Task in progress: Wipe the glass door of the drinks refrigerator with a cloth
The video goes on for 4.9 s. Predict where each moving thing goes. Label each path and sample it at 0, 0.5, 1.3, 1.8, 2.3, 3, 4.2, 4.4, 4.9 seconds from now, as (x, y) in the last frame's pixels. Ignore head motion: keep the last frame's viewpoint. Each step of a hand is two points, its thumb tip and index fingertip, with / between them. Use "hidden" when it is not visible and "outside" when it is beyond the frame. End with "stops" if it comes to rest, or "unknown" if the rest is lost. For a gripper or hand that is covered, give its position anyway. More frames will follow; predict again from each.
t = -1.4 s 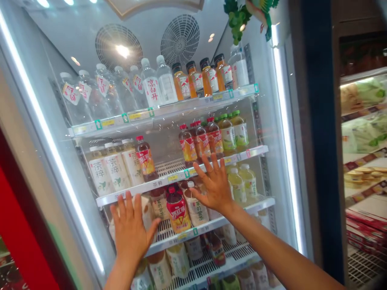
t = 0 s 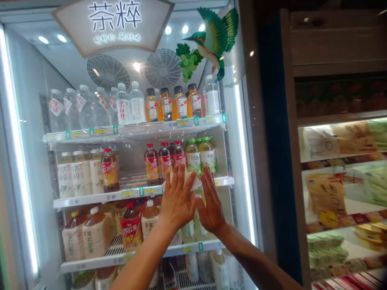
small white cloth: (198, 185) (176, 178) (124, 177) (91, 121) (99, 157) (196, 141) (153, 214) (139, 188) (124, 206)
left hand: (192, 194)/(191, 172) (142, 180)/(140, 160) (89, 177)/(74, 156) (76, 179)/(62, 160) (77, 188)/(62, 169) (167, 175)/(162, 151) (130, 228)/(127, 209) (111, 222)/(106, 205) (100, 227)/(94, 210)
right hand: (197, 196)/(201, 175) (170, 207)/(161, 177) (122, 196)/(110, 163) (83, 167)/(76, 138) (92, 185)/(81, 154) (186, 169)/(180, 136) (137, 225)/(137, 198) (121, 211)/(123, 188) (108, 219)/(110, 199)

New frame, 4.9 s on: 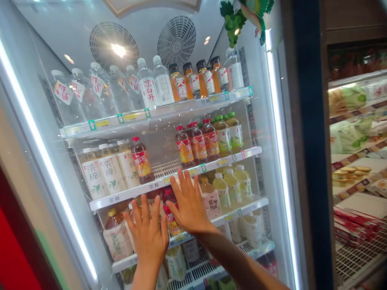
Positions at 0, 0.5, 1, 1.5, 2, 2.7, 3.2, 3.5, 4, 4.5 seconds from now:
small white cloth: (186, 188) hidden hidden hidden hidden (195, 203) (207, 190) (215, 182) hidden hidden
left hand: (160, 216)/(157, 199) (194, 213)/(194, 194) (227, 198)/(228, 181) (235, 195)/(233, 177) (216, 202)/(212, 185) (164, 221)/(155, 205) (160, 224)/(149, 211) (190, 212)/(187, 196) (229, 194)/(233, 177) (235, 195)/(238, 177)
right hand: (169, 206)/(173, 183) (206, 206)/(213, 185) (245, 192)/(254, 172) (254, 187)/(265, 166) (234, 197)/(245, 177) (175, 215)/(183, 192) (173, 233)/(180, 206) (198, 197)/(207, 175) (248, 187)/(258, 165) (257, 191)/(266, 171)

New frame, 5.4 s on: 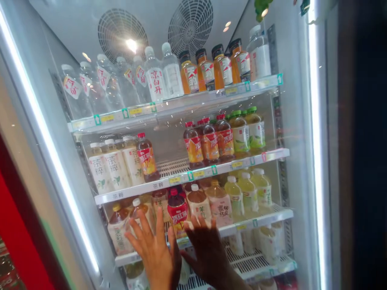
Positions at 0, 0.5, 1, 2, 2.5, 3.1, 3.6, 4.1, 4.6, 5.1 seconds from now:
small white cloth: hidden (174, 213) (202, 192) (219, 197) (228, 200) (154, 131) (153, 109) (175, 167) (249, 115) hidden
left hand: (166, 227)/(159, 210) (145, 229)/(134, 214) (153, 217)/(140, 203) (227, 227)/(232, 210) (195, 225)/(198, 207) (132, 169)/(124, 145) (132, 172)/(121, 150) (149, 183)/(133, 157) (216, 153)/(214, 122) (265, 140)/(270, 107)
right hand: (182, 231)/(184, 207) (152, 230)/(157, 202) (183, 208)/(190, 185) (272, 198)/(287, 174) (228, 221)/(213, 196) (153, 172)/(133, 145) (149, 158)/(131, 119) (179, 190)/(152, 165) (246, 149)/(226, 119) (285, 128)/(288, 87)

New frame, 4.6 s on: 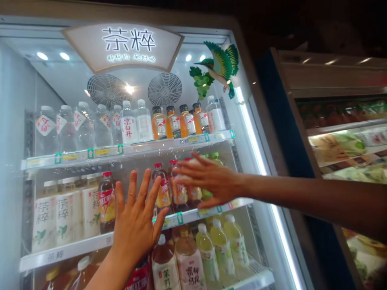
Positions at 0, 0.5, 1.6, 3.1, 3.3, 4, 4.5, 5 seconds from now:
small white cloth: (197, 171) hidden (143, 221) (194, 128) (219, 201) (220, 202) (221, 202) (151, 200)
left hand: (167, 207)/(161, 178) (212, 196)/(209, 168) (117, 221)/(107, 190) unknown
right hand: (197, 203)/(176, 173) (231, 183)/(225, 150) (151, 259)/(123, 218) (182, 169)/(176, 135) (225, 231)/(199, 196) (241, 197)/(237, 159) (219, 232)/(205, 189) (148, 235)/(133, 193)

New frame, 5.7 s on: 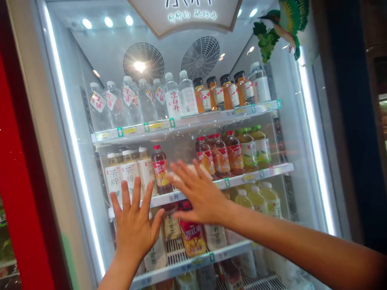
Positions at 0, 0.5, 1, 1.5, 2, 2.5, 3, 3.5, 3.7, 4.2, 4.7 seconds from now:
small white cloth: (190, 176) (245, 229) (325, 181) (319, 180) (298, 193) (252, 214) (194, 241) (202, 224) (221, 211) (287, 210) (322, 201)
left hand: (161, 210)/(152, 186) (228, 226)/(229, 200) (287, 220)/(295, 196) (286, 219)/(288, 197) (266, 231)/(268, 209) (221, 236)/(222, 214) (161, 251)/(154, 232) (170, 252)/(162, 232) (195, 242)/(190, 223) (250, 223)/(249, 202) unknown
right hand: (177, 214)/(172, 174) (241, 249)/(232, 216) (295, 202)/(312, 175) (298, 198)/(315, 174) (275, 211)/(292, 185) (225, 227)/(240, 201) (174, 244)/(181, 219) (182, 237)/(190, 212) (199, 226)/(208, 201) (259, 217)/(274, 193) (289, 204)/(310, 182)

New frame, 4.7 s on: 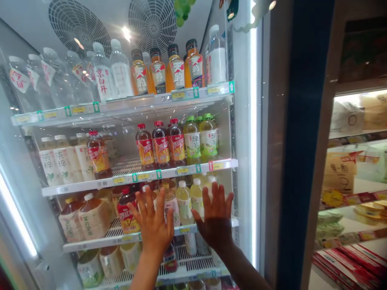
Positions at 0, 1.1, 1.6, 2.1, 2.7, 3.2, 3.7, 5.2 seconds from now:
small white cloth: (214, 199) (136, 191) (89, 203) (101, 203) (164, 175) (224, 167) (238, 166) (79, 206)
right hand: (194, 198)/(206, 180) (120, 201)/(126, 181) (70, 220)/(76, 197) (84, 218)/(87, 198) (146, 188)/(152, 166) (203, 181)/(218, 160) (211, 179)/(231, 158) (61, 219)/(62, 196)

